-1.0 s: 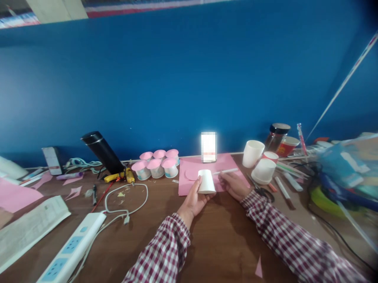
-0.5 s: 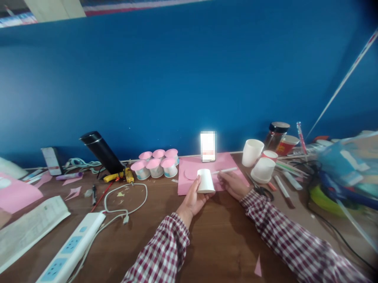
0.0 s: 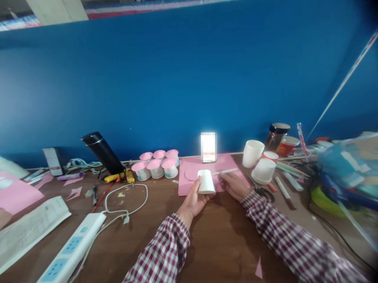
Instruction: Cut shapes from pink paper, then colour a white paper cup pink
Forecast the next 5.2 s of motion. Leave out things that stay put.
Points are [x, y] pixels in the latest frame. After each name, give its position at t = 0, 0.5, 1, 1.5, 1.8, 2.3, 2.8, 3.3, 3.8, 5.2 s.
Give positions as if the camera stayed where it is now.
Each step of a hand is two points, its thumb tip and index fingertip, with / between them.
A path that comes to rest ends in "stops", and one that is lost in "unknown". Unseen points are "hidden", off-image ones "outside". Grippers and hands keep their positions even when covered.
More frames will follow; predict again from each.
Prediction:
white marker with pink end: [226, 171] [226, 172] [226, 171] [233, 170] [229, 176] [232, 171] [236, 170] [237, 170] [234, 175] [226, 182]
right hand: [220, 173]/[220, 176] [220, 172]/[220, 176] [220, 172]/[220, 176] [224, 171]/[222, 173] [217, 177]/[215, 179] [227, 170]/[225, 178] [228, 169]/[227, 168] [230, 169]/[228, 169] [223, 175]/[221, 176] [216, 183]/[211, 181]

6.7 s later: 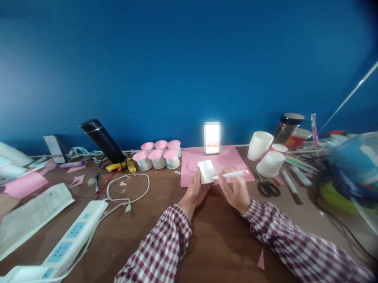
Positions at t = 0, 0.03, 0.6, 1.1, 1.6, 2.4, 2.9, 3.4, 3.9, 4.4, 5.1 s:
right hand: [221, 176]/[217, 178] [221, 176]/[217, 178] [224, 172]/[221, 172] [222, 173]/[219, 172] [221, 173]/[218, 172] [223, 172]/[219, 170] [223, 170]/[220, 170] [223, 169]/[220, 169] [223, 170]/[220, 170] [222, 171]/[220, 174] [228, 167]/[224, 163]

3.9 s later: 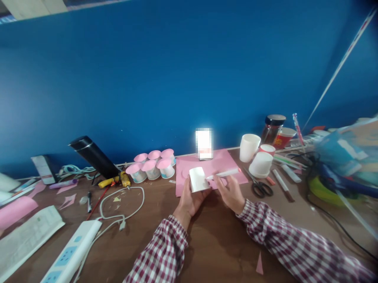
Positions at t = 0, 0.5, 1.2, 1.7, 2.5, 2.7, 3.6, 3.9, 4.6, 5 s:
white marker with pink end: [224, 174] [222, 176] [226, 175] [227, 181] [227, 186] [227, 185] [216, 190] stops
right hand: [215, 176]/[212, 176] [214, 177]/[213, 180] [219, 173]/[216, 168] [217, 179]/[214, 173] [216, 185]/[214, 180] [217, 184]/[215, 179] [211, 188]/[206, 181] stops

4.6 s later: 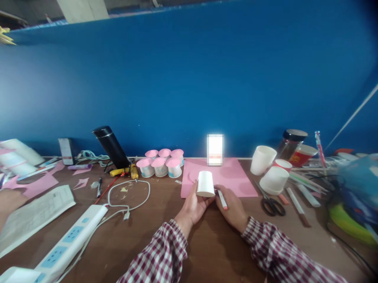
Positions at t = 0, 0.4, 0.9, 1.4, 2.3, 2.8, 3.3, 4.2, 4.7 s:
white marker with pink end: [222, 198] [222, 198] [222, 198] [222, 199] [222, 199] [222, 199] [222, 199] [236, 191] [238, 195]
right hand: [218, 196]/[214, 187] [218, 195]/[214, 187] [218, 196]/[214, 187] [218, 195]/[214, 187] [218, 196]/[214, 188] [218, 195]/[214, 187] [218, 195]/[214, 187] [228, 189]/[224, 180] [228, 191]/[223, 188]

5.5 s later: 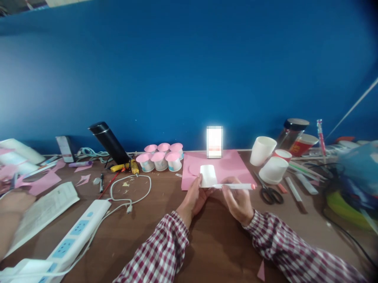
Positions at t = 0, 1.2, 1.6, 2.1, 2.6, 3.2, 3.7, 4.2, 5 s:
white marker with pink end: [235, 186] [231, 185] [233, 184] [234, 182] [235, 182] [239, 180] [234, 186] stops
right hand: [224, 184]/[222, 185] [222, 185]/[219, 187] [223, 185]/[221, 186] [225, 182]/[223, 184] [225, 182]/[224, 184] [230, 178]/[227, 181] [223, 186]/[220, 184] [221, 187]/[218, 186] [222, 183]/[220, 183]

